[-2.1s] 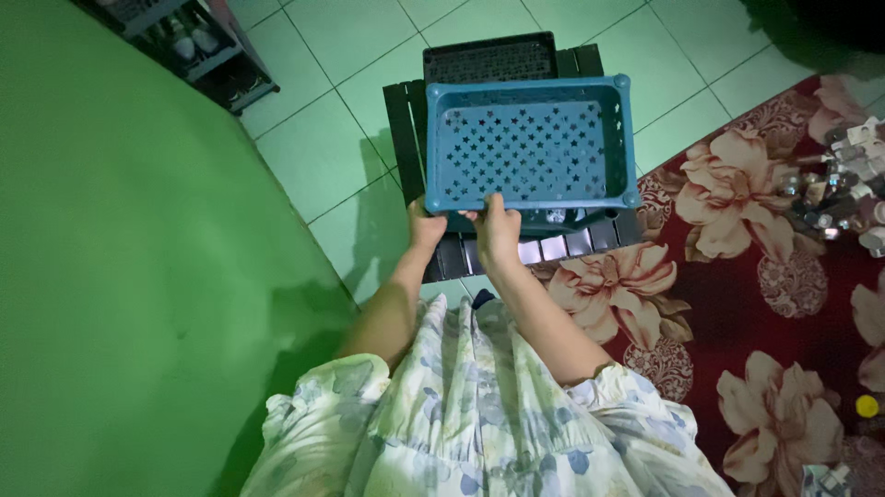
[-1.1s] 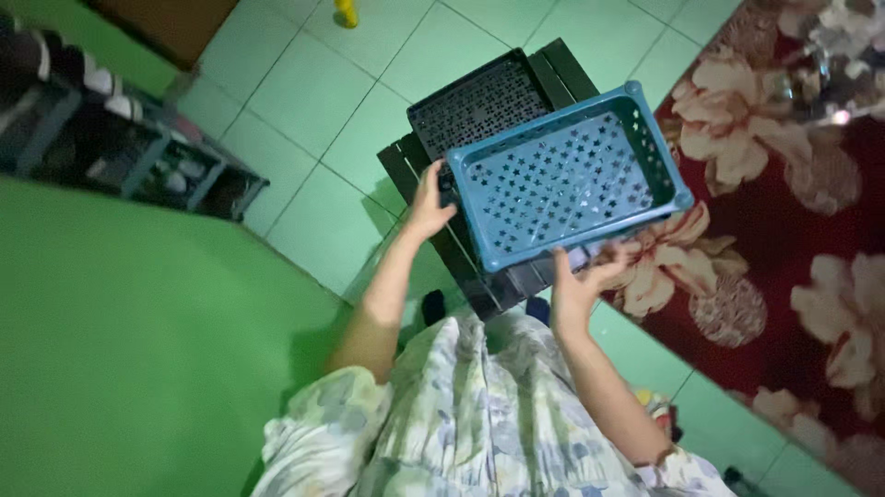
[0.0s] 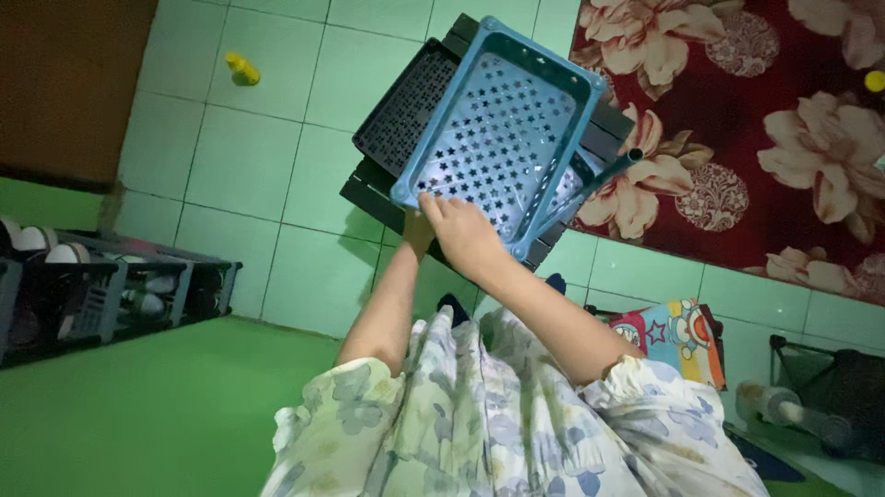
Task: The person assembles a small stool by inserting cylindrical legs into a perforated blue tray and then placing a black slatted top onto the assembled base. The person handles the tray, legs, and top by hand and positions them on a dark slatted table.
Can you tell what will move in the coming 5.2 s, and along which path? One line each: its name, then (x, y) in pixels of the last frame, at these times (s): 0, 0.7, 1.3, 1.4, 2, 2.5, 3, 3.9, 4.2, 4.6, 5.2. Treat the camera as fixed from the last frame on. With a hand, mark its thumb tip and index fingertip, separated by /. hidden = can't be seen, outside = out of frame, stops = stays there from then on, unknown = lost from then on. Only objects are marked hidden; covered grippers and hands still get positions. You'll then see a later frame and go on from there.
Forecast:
blue perforated tray: (498, 138) (553, 85) (492, 62) (518, 56) (558, 76) (550, 104) (560, 98) stops
blue perforated tray rack: (564, 193) (564, 193) (564, 193) (564, 193) (564, 193) (591, 118) (525, 168) (485, 167) stops
blue cylindrical leg: (595, 185) (595, 185) (595, 185) (595, 185) (595, 185) (595, 185) (586, 163) (568, 138) (565, 135) stops
blue cylindrical leg: hidden (487, 270) (487, 270) (487, 270) (487, 270) (475, 257) (464, 259) stops
left hand: (450, 203)/(443, 192) (428, 201)/(386, 176) (513, 156)/(491, 138) (546, 145)/(514, 115) (448, 259)/(416, 261) (467, 263)/(453, 257) (457, 268)/(448, 263) (520, 236)/(482, 210) (523, 250)/(481, 207) stops
right hand: (444, 227)/(428, 196) (541, 205)/(528, 187) (581, 131)/(577, 120) (599, 112)/(591, 114) (592, 116)/(597, 119) (571, 151)/(574, 143) (577, 186)/(574, 148) (542, 131)/(552, 145) (541, 134)/(550, 148) (539, 136)/(549, 143) (537, 134)/(544, 136)

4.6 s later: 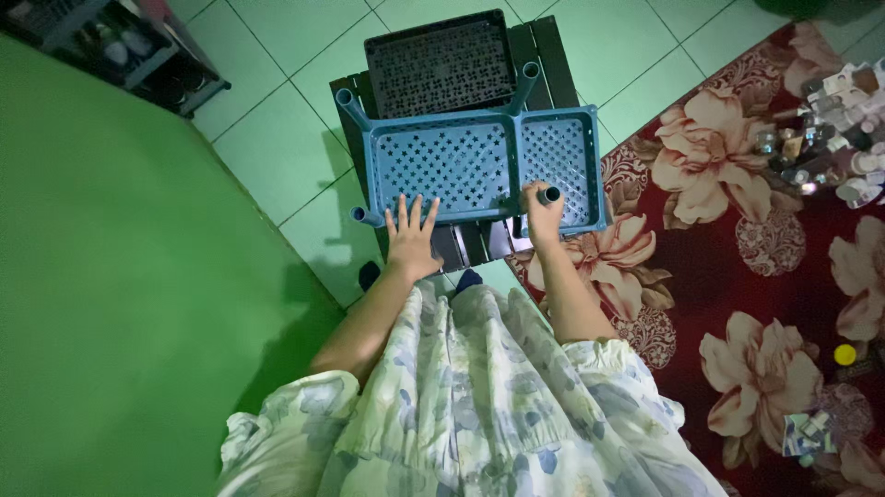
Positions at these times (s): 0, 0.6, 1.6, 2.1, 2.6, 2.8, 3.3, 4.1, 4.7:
blue cylindrical leg: (546, 197) (543, 198) (573, 214) (556, 204) (542, 201) stops
blue cylindrical leg: (366, 217) (366, 217) (366, 217) (366, 217) (366, 217) (366, 217) (377, 207) (377, 199) (370, 204)
left hand: (440, 263)/(435, 199) (439, 262)/(435, 197) (440, 260)/(435, 199) (436, 266)/(435, 204) (421, 261)/(421, 244) (391, 252)/(379, 238) (406, 201)/(398, 209) (405, 201)/(393, 215) (365, 182)/(371, 192)
right hand: (527, 186)/(529, 199) (529, 184)/(533, 191) (555, 205)/(557, 209) (544, 224)/(558, 199) (542, 218)/(551, 197) (472, 222)/(481, 196) (416, 225)/(434, 197) (430, 229)/(430, 202) (432, 232)/(436, 201)

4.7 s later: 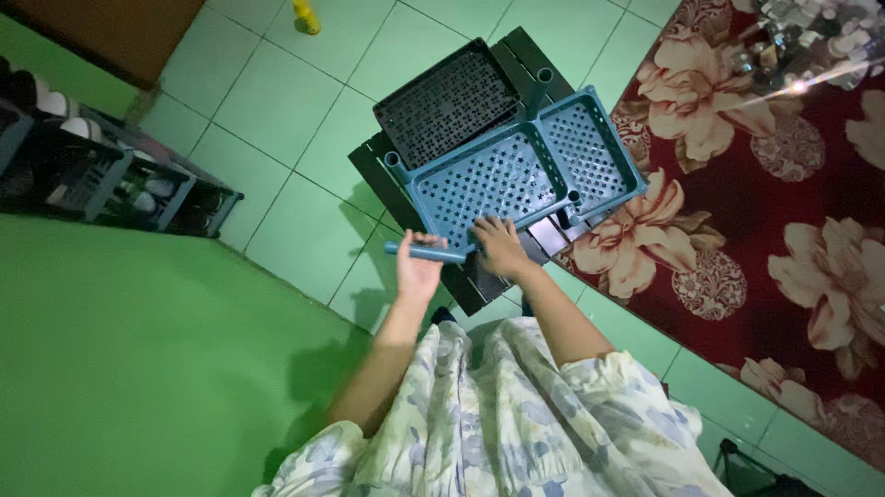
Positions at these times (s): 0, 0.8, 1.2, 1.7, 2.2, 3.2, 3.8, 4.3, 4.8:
blue cylindrical leg: (425, 253) (630, 167) (592, 191) hidden hidden (576, 197) stops
blue cylindrical leg: (536, 94) (536, 94) (536, 94) (536, 94) (557, 118) (601, 184) (594, 186) stops
blue cylindrical leg: (400, 168) (400, 168) (400, 168) (400, 168) (400, 168) (400, 168) (400, 168) (378, 201) (374, 197)
left hand: (407, 236)/(416, 243) (476, 259)/(435, 232) (482, 266)/(424, 244) (484, 271)/(421, 250) (487, 270)/(420, 251) (478, 274)/(412, 254) (479, 268)/(414, 248) stops
right hand: (482, 258)/(474, 229) (619, 192)/(624, 176) (593, 208)/(594, 206) (571, 175)/(587, 151) (524, 110)/(528, 125) (589, 204)/(588, 195) (487, 143)/(486, 133) (368, 192)/(374, 183) (363, 189)/(377, 194)

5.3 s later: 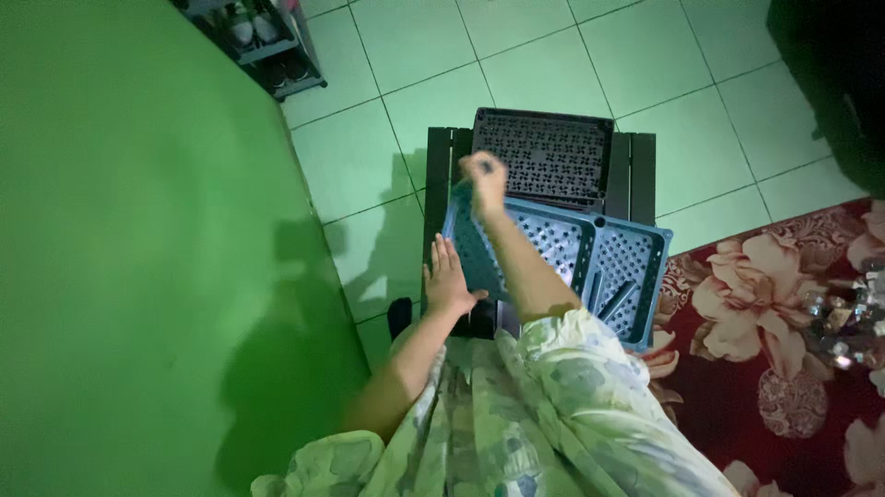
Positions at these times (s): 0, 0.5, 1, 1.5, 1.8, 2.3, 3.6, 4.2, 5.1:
blue perforated tray rack: (523, 251) (523, 251) (523, 251) (523, 251) (517, 243) (507, 252) (504, 261) (506, 260) (512, 249)
blue cylindrical leg: (483, 170) (640, 227) (589, 306) (599, 297) stops
left hand: (486, 294)/(443, 237) (476, 299)/(432, 243) (471, 301)/(433, 245) (437, 280)/(436, 259) (448, 284)/(443, 271) (446, 284)/(446, 277) (437, 272)/(431, 273) (437, 283)/(438, 275) (401, 269)/(402, 240)
right hand: (466, 165)/(471, 171) (681, 227)/(673, 226) (590, 315)/(590, 317) (532, 301)/(533, 298) (488, 280)/(493, 278) (477, 289)/(476, 285) (466, 291)/(472, 288) (463, 292)/(467, 291) (481, 282)/(480, 279)

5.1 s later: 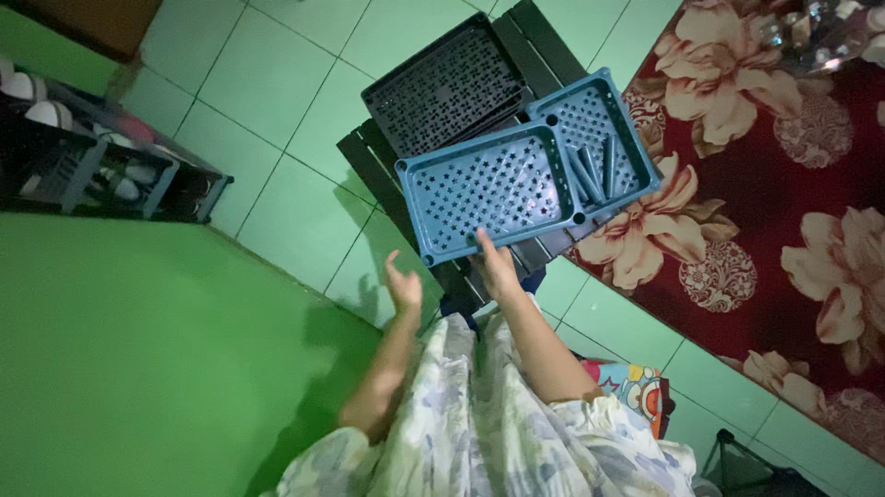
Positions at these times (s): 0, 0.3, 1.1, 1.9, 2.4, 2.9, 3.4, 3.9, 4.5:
blue perforated tray rack: (487, 192) (484, 184) (485, 183) (478, 185) (470, 195) (476, 198) (488, 222) (449, 219) (478, 210)
left hand: (413, 275)/(396, 252) (433, 229)/(410, 218) (422, 222)/(416, 222) (416, 224)/(413, 224) (404, 287)/(392, 257) (451, 260)/(446, 246) (389, 246)/(390, 237) (447, 272)/(452, 261) (482, 255)/(488, 251)
right hand: (484, 237)/(482, 235) (549, 238)/(573, 226) (557, 210)/(555, 205) (548, 217)/(548, 215) (520, 249)/(533, 239) (495, 239)/(502, 233) (525, 246)/(528, 236) (528, 197)/(529, 183) (545, 263)/(545, 249)

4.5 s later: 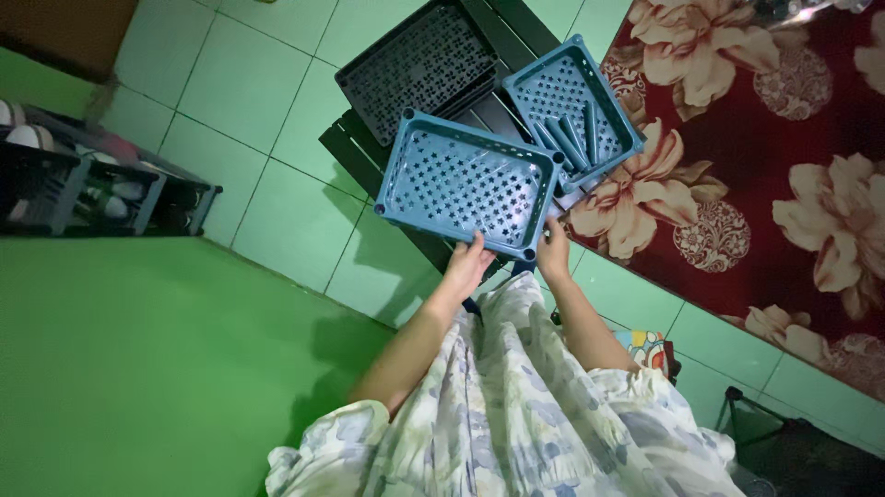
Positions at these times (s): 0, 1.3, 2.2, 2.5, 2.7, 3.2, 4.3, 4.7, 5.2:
blue perforated tray rack: (470, 186) (466, 182) (465, 181) (463, 180) (467, 183) (483, 186) stops
left hand: (478, 231)/(484, 227) (436, 243)/(443, 232) (434, 245)/(441, 233) (434, 247)/(438, 232) (433, 260)/(403, 244) (434, 239)/(423, 235) (437, 245)/(435, 244) (434, 244)/(422, 237) (434, 243)/(435, 241)
right hand: (542, 233)/(541, 219) (532, 219)/(532, 219) (539, 229)/(553, 211) (543, 232)/(544, 209) (564, 237)/(585, 207) (502, 226)/(512, 232) (503, 236)/(516, 233) (501, 231)/(509, 228) (469, 243)/(468, 239)

